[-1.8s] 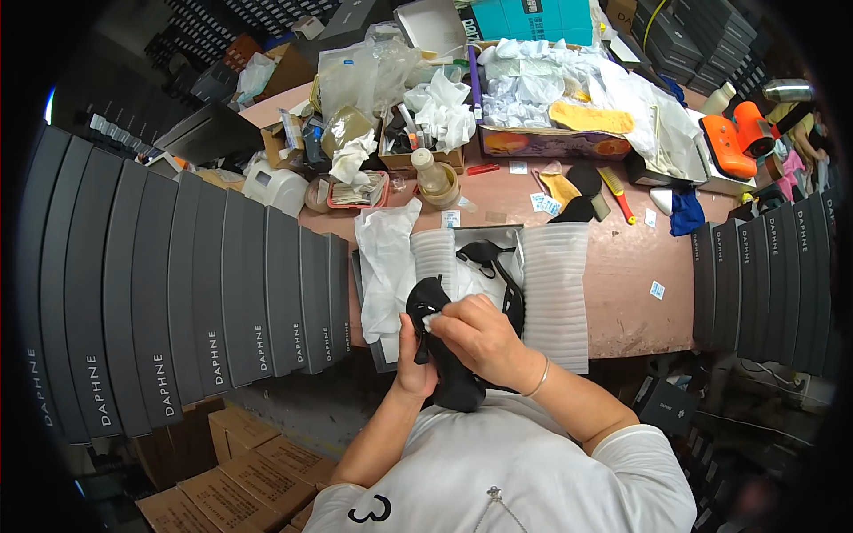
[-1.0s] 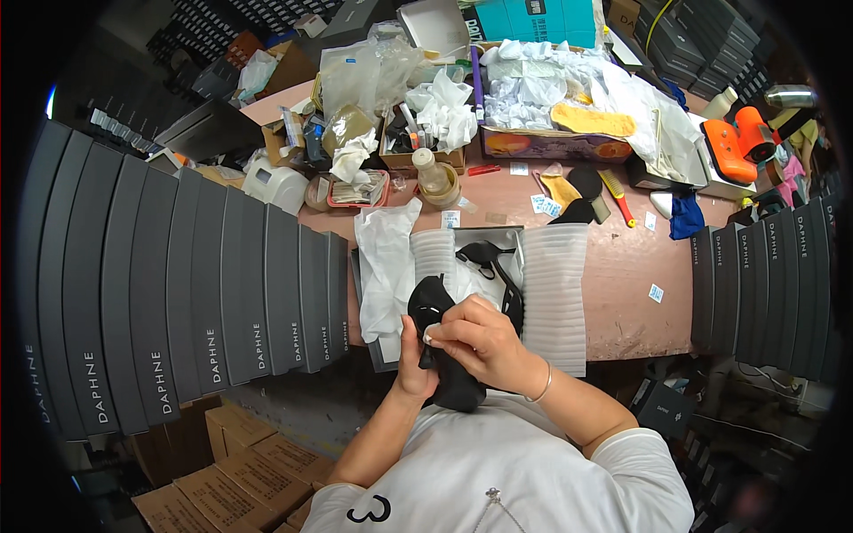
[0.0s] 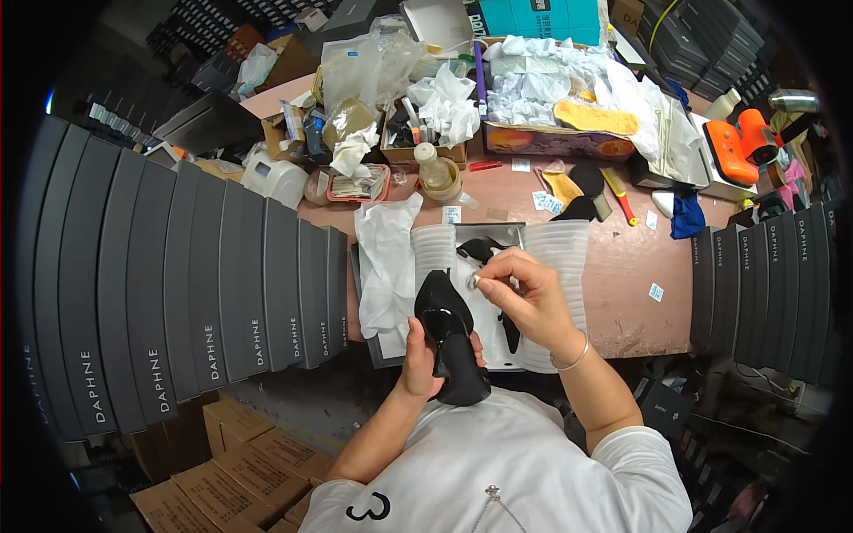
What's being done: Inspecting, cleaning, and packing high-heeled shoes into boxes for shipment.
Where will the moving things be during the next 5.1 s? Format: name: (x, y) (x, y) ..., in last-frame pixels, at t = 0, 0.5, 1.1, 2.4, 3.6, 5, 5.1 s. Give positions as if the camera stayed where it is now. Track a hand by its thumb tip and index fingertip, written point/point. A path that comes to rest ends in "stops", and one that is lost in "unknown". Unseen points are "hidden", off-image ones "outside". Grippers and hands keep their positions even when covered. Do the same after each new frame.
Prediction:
black high-heeled shoe: (450, 340) (434, 332) (459, 295) (438, 346) (431, 349) (385, 301) (385, 301)
black high-heeled shoe: (496, 266) (496, 266) (496, 266) (496, 266) (496, 266) (492, 299) (483, 310)
beige wiping cloth: (473, 284) (481, 258) (504, 201) stops
black polishing pad: (577, 211) (577, 211) (571, 223) (456, 326) (444, 319) (501, 301) (507, 305)
left hand: (398, 315)/(467, 324) (377, 303)/(447, 319) (420, 268)/(475, 291) (389, 308)/(441, 304) (398, 300)/(449, 321) (479, 309)/(477, 309) (475, 315)/(473, 312)
right hand: (481, 287)/(480, 282) (491, 205)/(490, 198) (574, 219)/(594, 213) (465, 344)/(438, 323) (462, 328)/(438, 310) (521, 309)/(504, 289) (504, 312)/(480, 297)

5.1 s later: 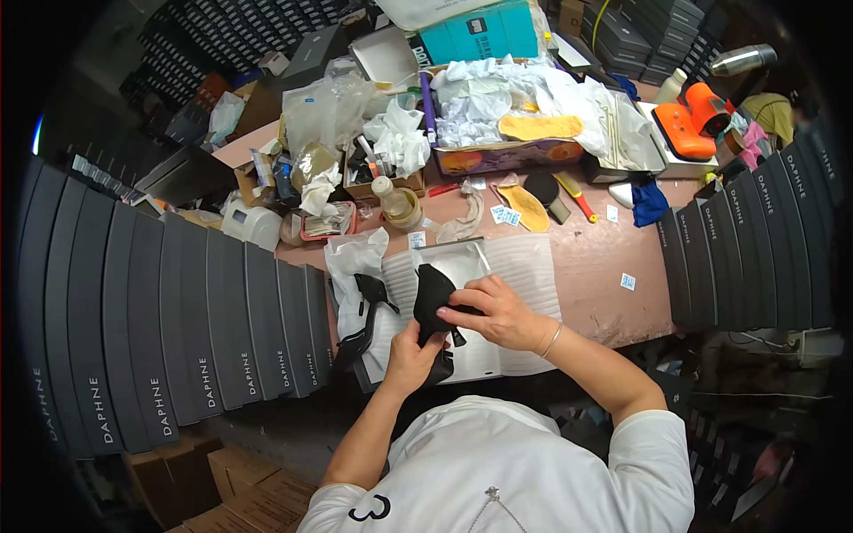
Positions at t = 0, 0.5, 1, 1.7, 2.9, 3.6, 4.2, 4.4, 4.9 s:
black high-heeled shoe: (365, 322) (365, 322) (365, 322) (364, 311) (383, 320) (381, 312) stops
black high-heeled shoe: (433, 314) (412, 341) (411, 328) (448, 305) (430, 310) (414, 364) (537, 304) (556, 280) (558, 290)
black polishing pad: (462, 310) (436, 335) (548, 251) stops
white translucent shoe bag: (462, 269) (462, 269) (462, 269) (462, 269) (462, 269) (462, 269) (465, 297) (478, 241) (422, 233)
left hand: (445, 328)/(444, 326) (387, 318)/(416, 318) (380, 309)/(412, 302) (375, 341)/(370, 324) (404, 367)/(398, 341) (356, 329)/(348, 306) (465, 278)/(471, 271) (385, 239)/(393, 232) (415, 284)/(411, 291)
right hand: (471, 321)/(444, 309) (457, 345)/(436, 329) (497, 250)/(505, 216) (457, 345)/(442, 320) (452, 362)/(433, 338) (481, 374)/(448, 327) (586, 336)/(554, 322) (609, 315)/(575, 302) (632, 325)/(598, 321)

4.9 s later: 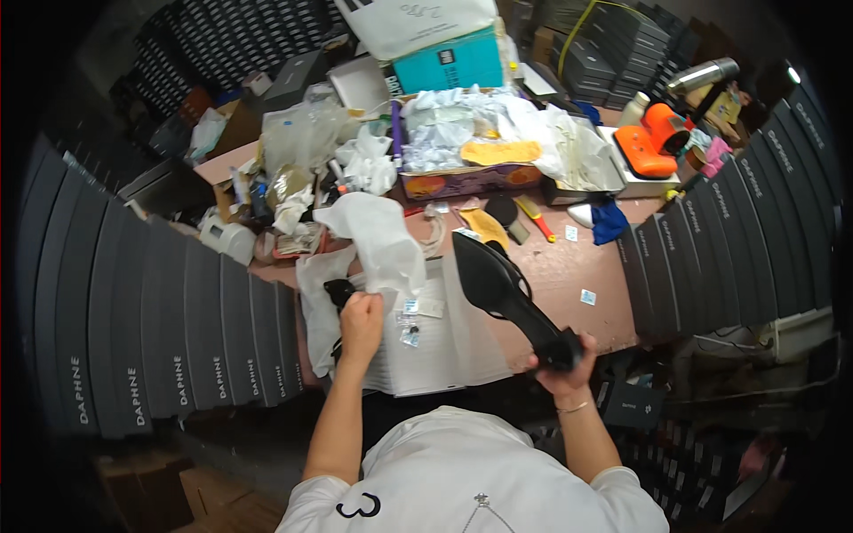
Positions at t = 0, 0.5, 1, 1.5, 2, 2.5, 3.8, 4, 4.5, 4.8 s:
black high-heeled shoe: (513, 301) (465, 362) (449, 385) (454, 362) (460, 325) (461, 322) (423, 337) (404, 333) (429, 343) (439, 355)
white translucent shoe bag: (380, 243) (401, 269) (400, 270) (402, 285) (397, 295) (398, 283) (388, 336) (359, 313) (351, 328) (358, 328)
left hand: (378, 297)/(374, 305) (382, 312)/(377, 323) (382, 276)/(374, 282) (413, 305)/(403, 312) (367, 327)/(360, 317) (428, 327)/(428, 311) (355, 325)/(321, 295) (411, 349)/(393, 332) (366, 321)/(361, 323) (382, 328)/(372, 323)
right hand: (588, 331)/(552, 328) (530, 361)/(498, 366) (509, 388)/(484, 380) (493, 354)/(476, 357) (521, 319)/(487, 325) (527, 323)/(484, 327) (490, 323)/(453, 331) (467, 329)/(432, 347) (500, 334)/(467, 333) (505, 340)/(470, 340)

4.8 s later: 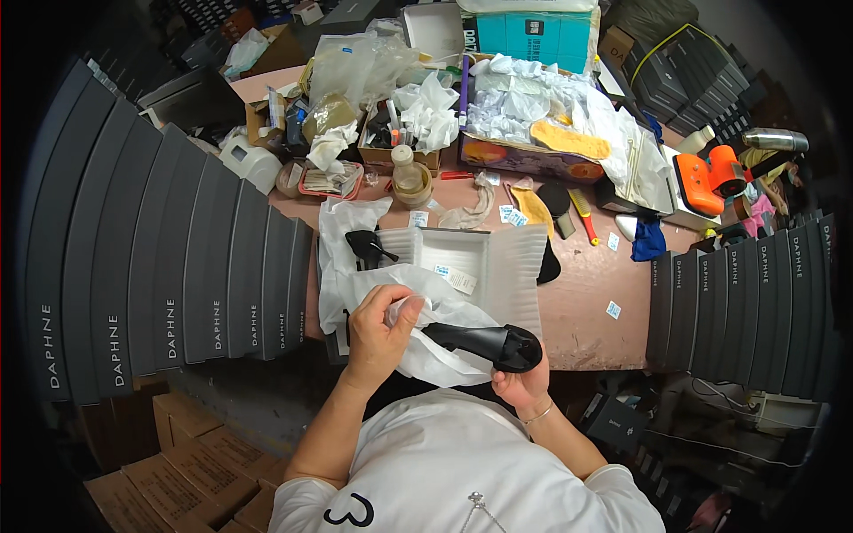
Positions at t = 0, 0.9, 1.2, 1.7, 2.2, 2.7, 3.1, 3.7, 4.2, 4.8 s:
black high-heeled shoe: (367, 257) (367, 257) (367, 257) (367, 257) (367, 257) (367, 257) (367, 257) (367, 257) (354, 263) (411, 295)
black high-heeled shoe: (467, 338) (449, 307) (467, 306) (436, 326) (430, 286) (325, 277) (450, 281) (467, 298) (431, 276) (431, 276)
white translucent shoe bag: (426, 317) (448, 310) (469, 315) (436, 321) (451, 299) (347, 285) (445, 286) (460, 300) (429, 275) (429, 275)
left hand: (423, 304)/(410, 295) (455, 376)/(462, 371) (446, 382)/(445, 375) (329, 275)/(344, 267) (458, 394)/(461, 377) (316, 308)/(323, 290) (428, 368)/(429, 353) (444, 273)/(451, 260) (381, 308)/(369, 297) (335, 224)/(332, 216)
right hand: (538, 338)/(505, 331) (478, 303)/(455, 285) (482, 302)/(466, 274) (470, 357)/(460, 329) (423, 357)/(419, 318) (418, 329)/(404, 308) (456, 304)/(473, 268) (470, 318)/(470, 302) (434, 326)/(443, 292) (472, 336)/(456, 319)

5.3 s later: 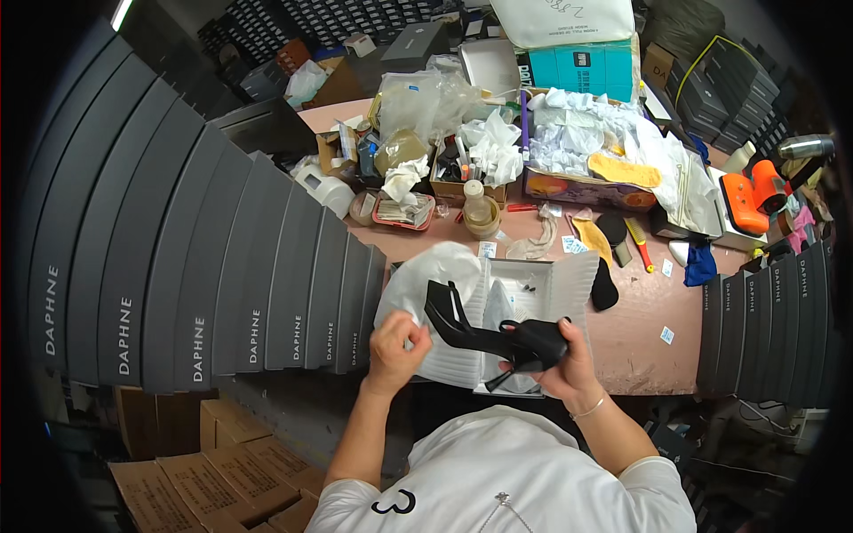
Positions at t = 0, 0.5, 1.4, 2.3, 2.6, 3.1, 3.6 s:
black high-heeled shoe: (493, 340) (497, 349) (479, 335) (458, 339) (426, 322) (428, 307) (528, 351)
white translucent shoe bag: (422, 282) (448, 349) (454, 323) (469, 335) (432, 355) (431, 348) (522, 345)
left hand: (422, 329)/(408, 339) (424, 338)/(425, 329) (494, 378)/(500, 367) (503, 432)/(507, 401) (374, 368)/(402, 356) (392, 372)/(379, 333) (477, 328)/(467, 292)
right hand: (562, 319)/(519, 325) (563, 332)/(537, 333) (515, 331)/(499, 320) (459, 344)/(453, 324) (426, 399)/(410, 377) (466, 414)/(449, 384) (539, 345)/(516, 340)

